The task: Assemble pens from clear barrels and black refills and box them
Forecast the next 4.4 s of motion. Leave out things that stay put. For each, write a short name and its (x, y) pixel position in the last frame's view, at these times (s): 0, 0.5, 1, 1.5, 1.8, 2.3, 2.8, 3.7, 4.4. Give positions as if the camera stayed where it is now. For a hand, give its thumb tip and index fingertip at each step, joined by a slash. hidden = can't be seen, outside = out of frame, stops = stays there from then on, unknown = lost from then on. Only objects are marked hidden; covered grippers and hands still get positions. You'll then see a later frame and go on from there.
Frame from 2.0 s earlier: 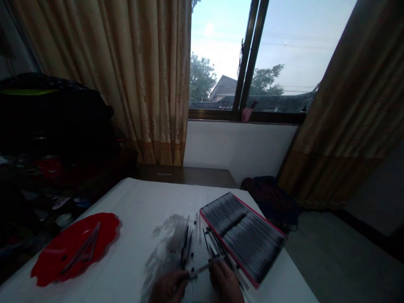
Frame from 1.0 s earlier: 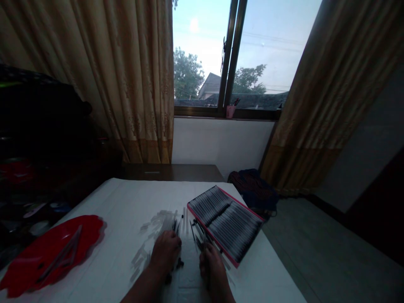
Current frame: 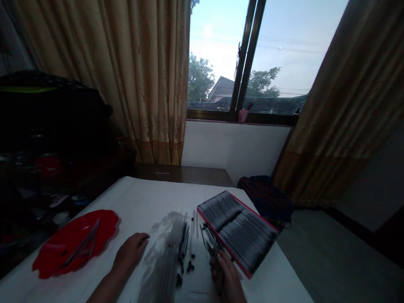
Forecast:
clear pen barrel: (213, 252) (210, 253) (197, 257) (193, 256) (192, 259) (192, 262) (192, 259) (192, 270) (248, 239)
clear pen cap: hidden (161, 232) (176, 242) (182, 250) (182, 254) (182, 257) (182, 256) (186, 268) hidden
left hand: (146, 240)/(149, 238) (160, 237)/(162, 235) (177, 242)/(179, 238) (181, 252)/(183, 247) (180, 256)/(184, 252) (183, 256)/(183, 254) (182, 258)/(184, 253) (189, 272)/(187, 275) (165, 236)/(167, 226)
right hand: (219, 254)/(214, 252) (211, 259)/(207, 255) (199, 260)/(193, 255) (196, 261)/(188, 260) (198, 263)/(190, 270) (197, 265)/(191, 270) (198, 263)/(190, 263) (202, 276)/(201, 291) (242, 233)/(238, 230)

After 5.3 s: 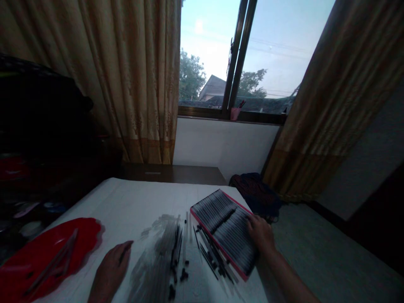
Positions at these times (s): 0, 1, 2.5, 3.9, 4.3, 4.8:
clear pen barrel: hidden hidden (195, 286) (200, 280) (201, 275) (207, 273)
left hand: (128, 249)/(132, 244) (125, 273)/(132, 266) (164, 288)/(169, 281) (182, 246)/(181, 245) (187, 244)/(183, 237) (185, 241)/(186, 244)
right hand: (249, 220)/(246, 218) (216, 288)/(208, 281) (187, 288)/(185, 267) (208, 264)/(204, 255) (205, 265)/(203, 254) (209, 262)/(205, 248)

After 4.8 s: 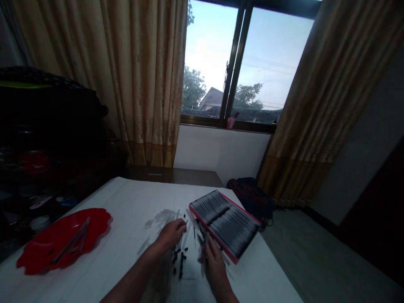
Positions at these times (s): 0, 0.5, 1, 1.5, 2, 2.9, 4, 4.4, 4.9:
clear pen barrel: (203, 252) (193, 239) (187, 247) (186, 252) (191, 248) (195, 254) (189, 259) stops
black pen refill: (184, 224) (182, 234) (180, 244) hidden hidden hidden hidden hidden hidden
left hand: (185, 227)/(186, 230) (176, 235)/(180, 236) (175, 242)/(177, 246) (184, 232)/(190, 228) (179, 229)/(184, 225) (184, 245)/(185, 243) (179, 256)/(184, 255) stops
right hand: (205, 242)/(202, 234) (192, 241)/(186, 236) (188, 247)/(183, 243) (182, 253)/(179, 252) (191, 250)/(187, 245) (197, 256)/(193, 252) (191, 261)/(190, 261) stops

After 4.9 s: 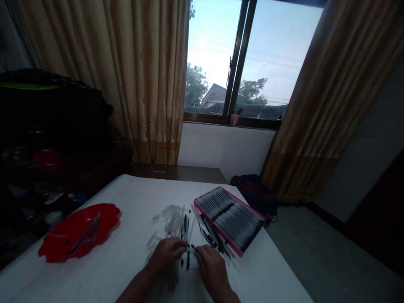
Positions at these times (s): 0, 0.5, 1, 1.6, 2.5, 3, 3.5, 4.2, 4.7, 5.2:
clear pen barrel: (193, 251) (193, 251) (194, 250) (192, 251) (192, 250) (200, 243) (202, 238) (181, 240) (181, 247) (184, 260)
clear pen cap: hidden hidden hidden hidden hidden hidden (148, 240) (171, 238) (176, 246) hidden
left hand: (184, 249)/(187, 248) (182, 248)/(185, 247) (181, 247)/(183, 246) (178, 247)/(180, 246) (179, 244)/(178, 245) (166, 246)/(168, 246) (148, 240)/(148, 243) (170, 238)/(171, 237) (174, 251)/(177, 249) unknown
right hand: (197, 252)/(194, 253) (195, 254)/(194, 246) (197, 253)/(197, 247) (198, 252)/(196, 254) (198, 252)/(199, 247) (208, 236)/(202, 237) (202, 241)/(199, 238) (183, 242)/(177, 244) (188, 251)/(185, 254) (191, 260)/(189, 265)

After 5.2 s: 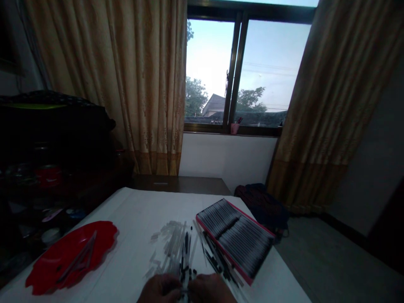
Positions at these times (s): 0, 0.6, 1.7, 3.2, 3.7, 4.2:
clear pen barrel: (186, 290) (214, 248) hidden hidden hidden hidden
clear pen barrel: hidden hidden hidden hidden (201, 268) (218, 260)
right hand: (193, 290)/(191, 297) (220, 255)/(215, 255) (255, 223)/(254, 223) (190, 252)/(192, 254) (201, 273)/(200, 268) (210, 275)/(208, 276)

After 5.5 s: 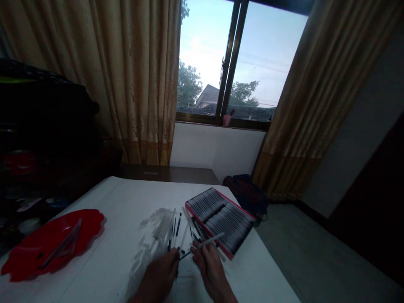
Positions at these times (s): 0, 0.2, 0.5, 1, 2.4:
clear pen barrel: (208, 242) (207, 241) (209, 241) (204, 243) (191, 248)
left hand: (176, 261)/(179, 264) (179, 259)/(181, 263) (178, 259)/(180, 263) (187, 250)/(189, 254) (184, 249)/(186, 253)
right hand: (205, 244)/(201, 242) (203, 245)/(199, 243) (206, 244)/(202, 243) (197, 250)/(194, 249) (192, 248)/(190, 247)

